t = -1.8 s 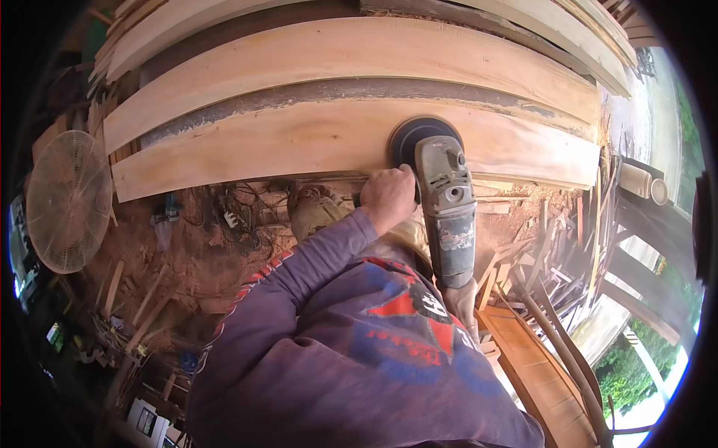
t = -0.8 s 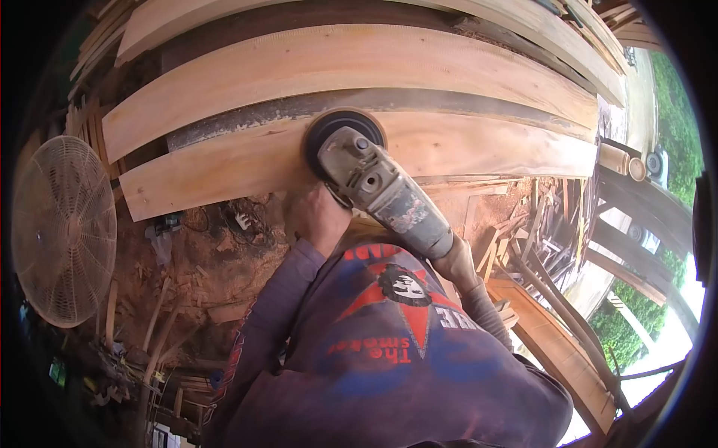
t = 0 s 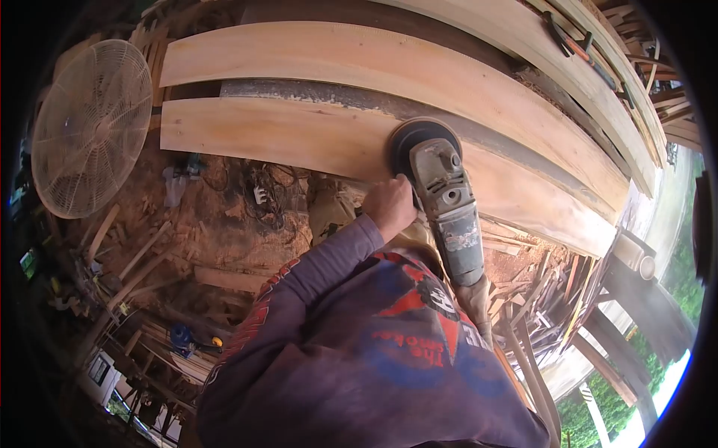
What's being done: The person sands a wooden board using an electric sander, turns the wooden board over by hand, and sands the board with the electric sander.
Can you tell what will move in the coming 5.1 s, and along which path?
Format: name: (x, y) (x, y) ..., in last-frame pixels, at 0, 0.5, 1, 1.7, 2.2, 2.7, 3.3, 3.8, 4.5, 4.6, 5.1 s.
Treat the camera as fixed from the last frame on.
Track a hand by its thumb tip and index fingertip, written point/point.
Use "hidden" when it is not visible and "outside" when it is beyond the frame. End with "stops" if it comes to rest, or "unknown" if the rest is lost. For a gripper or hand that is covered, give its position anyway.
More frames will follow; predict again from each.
grey electric disc sander: (449, 205) (250, 161) (235, 149) (335, 174) (394, 190) (424, 207) (292, 160) (202, 139) (207, 136) (215, 138) (185, 133)
left hand: (410, 206)/(402, 193) (228, 170)/(222, 170) (213, 160)/(207, 157) (295, 186)/(287, 170) (346, 188)/(338, 173) (382, 191)/(377, 177) (255, 178)/(246, 167) (186, 159)/(180, 153) (187, 152)/(183, 153) (193, 157)/(189, 157) (172, 159)/(167, 159)
right hand: (453, 277)/(462, 270) (296, 211)/(313, 186) (275, 199)/(293, 172) (374, 249)/(387, 237) (409, 271)/(421, 265) (392, 280)/(406, 274) (323, 228)/(342, 219) (237, 170)/(249, 154) (247, 173)/(261, 158) (252, 175)/(268, 158) (220, 159)/(234, 144)

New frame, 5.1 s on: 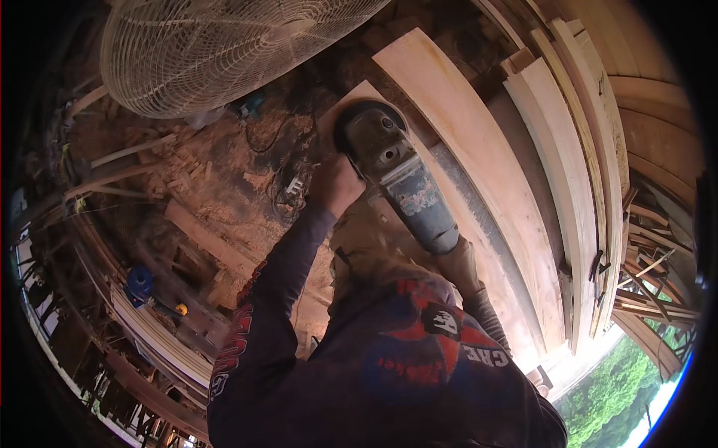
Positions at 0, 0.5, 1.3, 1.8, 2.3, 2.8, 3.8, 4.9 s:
grey electric disc sander: (399, 171) (391, 156) (392, 151) (430, 218) (465, 293) (447, 279) (358, 185) (366, 194)
left hand: (360, 178)/(348, 166) (351, 162)/(340, 154) (352, 155)/(343, 145) (403, 213)/(386, 202) (440, 286)/(437, 275) (417, 274)/(416, 262) (320, 162)/(319, 152) (332, 161)/(332, 150)
right hand: (433, 246)/(443, 237) (431, 232)/(440, 224) (430, 230)/(438, 219) (452, 285)/(459, 277) (450, 323)/(456, 317) (431, 333)/(437, 331) (332, 208)/(353, 210) (331, 262)/(347, 268)

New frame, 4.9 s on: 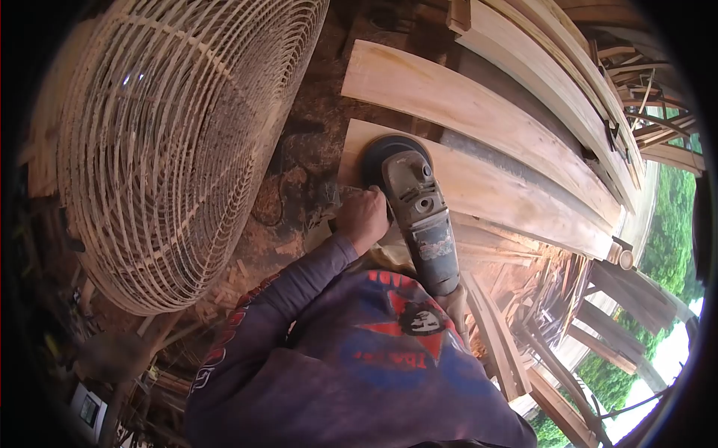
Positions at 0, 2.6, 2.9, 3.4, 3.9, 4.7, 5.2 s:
grey electric disc sander: (421, 216) (444, 226) (413, 203) (422, 219) (399, 213) (452, 245) (458, 253)
left hand: (379, 210)/(372, 201) (410, 207)/(408, 200) (366, 187)/(362, 183) (375, 205)/(372, 202) (353, 210)/(346, 200) (425, 225)/(422, 215) (433, 239)/(432, 221)
right hand: (426, 285)/(438, 280) (431, 290)/(438, 285) (418, 273)/(429, 266) (423, 289)/(436, 279) (415, 284)/(428, 273) (432, 306)/(437, 299) (438, 310)/(446, 303)

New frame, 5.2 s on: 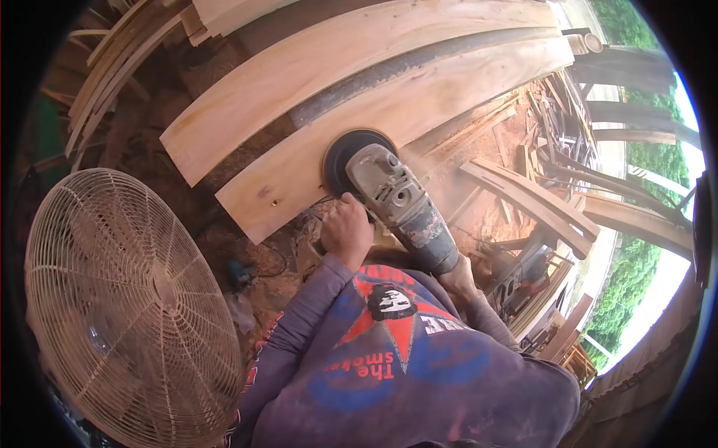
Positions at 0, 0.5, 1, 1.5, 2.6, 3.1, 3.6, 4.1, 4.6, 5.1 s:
grey electric disc sander: (402, 204) (460, 185) (494, 154) (472, 150) (460, 148) (504, 124) (536, 119) (502, 132) (417, 175) (434, 157)
left hand: (363, 217)/(346, 206) (422, 172)/(419, 170) (466, 136)/(464, 134) (436, 138)/(433, 131) (428, 156)/(412, 143) (481, 122)/(471, 109) (517, 100)/(514, 99) (480, 117)/(474, 107) (387, 179)/(372, 163) (400, 163)/(385, 150)
right hand: (429, 265)/(435, 250) (464, 251)/(467, 242) (490, 221)/(493, 216) (470, 223)/(472, 218) (482, 215)/(482, 204) (516, 188)/(517, 184) (532, 181)/(532, 178) (501, 199)/(503, 195) (444, 242)/(447, 230) (463, 225)/(466, 212)

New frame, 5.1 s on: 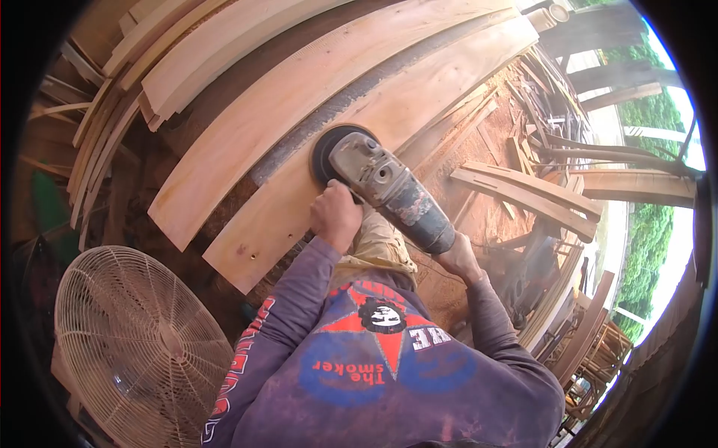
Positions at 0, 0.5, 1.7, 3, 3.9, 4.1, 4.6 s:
grey electric disc sander: (387, 188) (457, 143) (325, 231) (441, 120) (490, 85) (499, 77) (517, 64)
left hand: (352, 203)/(335, 194) (429, 148)/(417, 140) (295, 255)/(276, 251) (415, 130)/(402, 122) (466, 76)/(463, 74) (476, 68)/(471, 64) (496, 52)/(493, 49)
right hand: (432, 248)/(435, 234) (484, 204)/(485, 196) (390, 274)/(393, 254) (484, 165)/(483, 161) (516, 141)/(515, 135) (521, 130)/(521, 127) (536, 110)/(535, 110)

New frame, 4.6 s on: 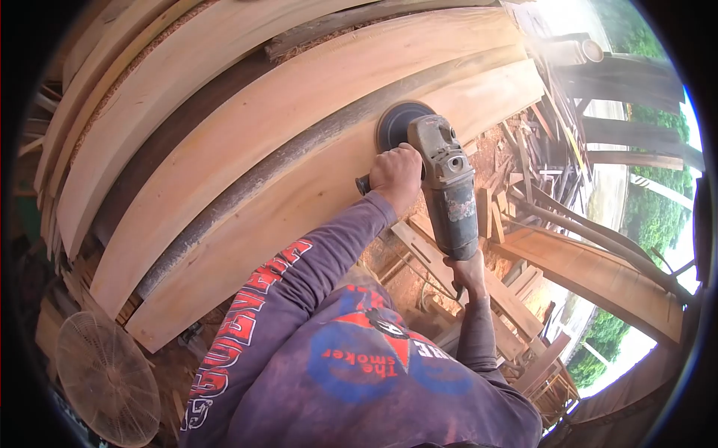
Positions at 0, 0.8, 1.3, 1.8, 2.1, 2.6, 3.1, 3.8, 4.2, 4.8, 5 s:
grey electric disc sander: (447, 179) (521, 132) (546, 132) (563, 124) (555, 130) (492, 165) (405, 225) (487, 191) (523, 162) (559, 127) (560, 119)
left hand: (404, 165)/(399, 159) (501, 113)/(497, 106) (531, 113)/(527, 107) (551, 107)/(547, 102) (541, 119)/(537, 113) (473, 170)/(465, 161) (374, 240)/(360, 227) (462, 194)/(454, 181) (506, 155)/(503, 147) (547, 111)/(545, 108) (547, 106)/(545, 101)
right hand: (447, 257)/(453, 250) (514, 200)/(517, 201) (539, 187)/(539, 188) (556, 173)/(556, 174) (552, 183)/(551, 182) (512, 219)/(512, 212) (442, 280)/(445, 264) (490, 253)/(493, 243) (526, 218)/(526, 212) (555, 179)/(555, 179) (555, 173)/(555, 173)

